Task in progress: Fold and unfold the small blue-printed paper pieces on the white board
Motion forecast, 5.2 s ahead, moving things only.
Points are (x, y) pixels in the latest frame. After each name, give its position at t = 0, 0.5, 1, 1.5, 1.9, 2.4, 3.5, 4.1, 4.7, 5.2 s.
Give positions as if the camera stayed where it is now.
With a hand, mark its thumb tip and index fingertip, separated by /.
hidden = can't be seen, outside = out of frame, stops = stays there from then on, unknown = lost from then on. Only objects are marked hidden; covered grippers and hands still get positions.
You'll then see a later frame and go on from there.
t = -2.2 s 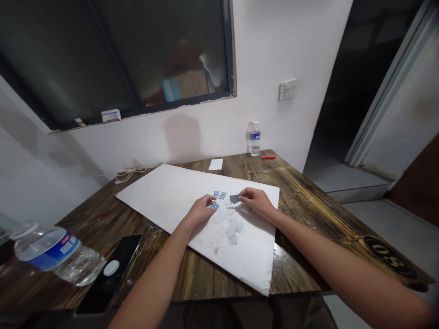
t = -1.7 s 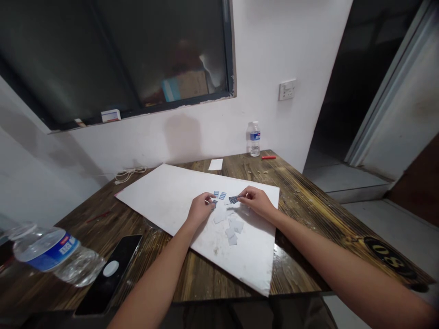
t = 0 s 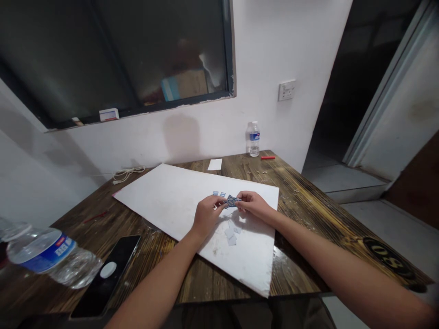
stack of blue-printed paper pieces: (232, 201) (230, 203) (229, 205) (229, 205) (229, 206) (232, 208) (241, 194) stops
left hand: (227, 205)/(228, 201) (226, 207)/(226, 207) (228, 209)/(224, 208) (230, 211)/(231, 200) (231, 214)/(230, 204) (233, 215)/(234, 199) (226, 206)/(224, 199) (224, 207)/(221, 198) (219, 204)/(220, 203) (221, 204)/(223, 204)
right hand: (234, 204)/(237, 205) (232, 206)/(237, 207) (231, 211)/(236, 210) (232, 205)/(237, 207) (231, 206)/(236, 210) (232, 210)/(230, 209) (237, 196)/(235, 195) stops

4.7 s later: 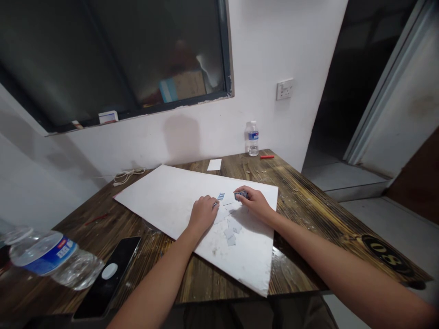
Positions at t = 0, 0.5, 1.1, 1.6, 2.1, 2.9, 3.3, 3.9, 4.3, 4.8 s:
stack of blue-printed paper pieces: (241, 194) (241, 194) (241, 194) (240, 194) (241, 195) (240, 196) (240, 197) (240, 197) (238, 195) (231, 201)
small blue-printed paper piece: hidden hidden hidden (211, 204) (207, 208) (206, 216) (211, 205) (213, 206) (218, 200) hidden
small blue-printed paper piece: (221, 196) (220, 196) (219, 203) (216, 208) (215, 208) (215, 208) (215, 208) (216, 208) (219, 201) hidden
left hand: (218, 205)/(219, 204) (221, 204)/(223, 204) (210, 209)/(223, 199) (213, 206)/(215, 205) (209, 210)/(208, 208) (207, 215)/(209, 211) (212, 204)/(211, 205) (217, 209)/(213, 205) (218, 198)/(214, 201) (228, 204)/(223, 207)
right hand: (237, 196)/(235, 195) (236, 196)/(234, 196) (237, 197)/(235, 197) (237, 197)/(234, 196) (237, 197)/(234, 198) (237, 199)/(234, 200) (236, 199)/(234, 200) (236, 199)/(233, 200) (238, 195)/(233, 195) (234, 199)/(226, 199)

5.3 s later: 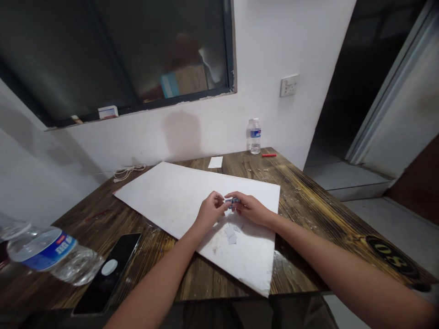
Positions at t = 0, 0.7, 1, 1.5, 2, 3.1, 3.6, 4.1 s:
stack of blue-printed paper pieces: (233, 201) (219, 191) (221, 193) (222, 194) (222, 194) (229, 196) stops
small blue-printed paper piece: (232, 239) (232, 239) (232, 239) hidden hidden (236, 194) (232, 195) hidden
left hand: (231, 203)/(225, 204) (216, 194)/(215, 198) (219, 195)/(217, 199) (220, 196)/(218, 200) (221, 197)/(219, 201) (229, 202)/(223, 205) stops
right hand: (235, 204)/(225, 199) (235, 242)/(227, 223) (233, 241)/(227, 228) (232, 245)/(222, 229) (229, 222)/(227, 226) (237, 191)/(240, 196) (236, 193)/(235, 196) (235, 195)/(235, 197)

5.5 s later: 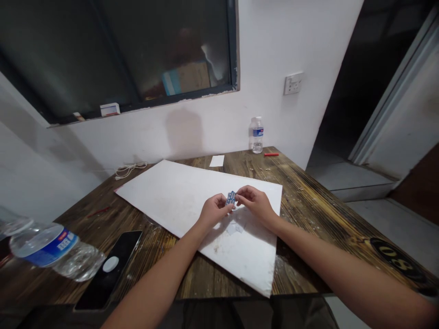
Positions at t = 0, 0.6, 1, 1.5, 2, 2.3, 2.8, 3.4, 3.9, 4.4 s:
stack of blue-printed paper pieces: (231, 198) (230, 197) (231, 197) (230, 196) (230, 203) (229, 206) stops

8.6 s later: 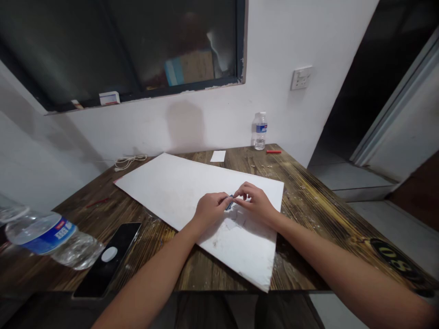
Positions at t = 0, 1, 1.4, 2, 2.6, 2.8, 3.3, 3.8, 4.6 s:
stack of blue-printed paper pieces: (228, 202) (230, 200) (231, 201) (230, 203) (222, 194) (218, 191) (217, 193) (217, 191) (226, 196)
left hand: (231, 198)/(230, 208) (230, 199)/(229, 208) (231, 201)/(229, 208) (231, 199)/(228, 208) (224, 189)/(224, 197) (219, 185)/(221, 191) (221, 193)/(220, 193) (221, 192)/(221, 192) (234, 199)/(233, 198)
right hand: (233, 199)/(234, 198) (234, 200)/(235, 202) (235, 201)/(235, 203) (234, 197)/(237, 202) (246, 182)/(242, 184) (232, 209)/(230, 201) (233, 216)/(229, 209) (234, 202)/(235, 206) (233, 204)/(235, 199)

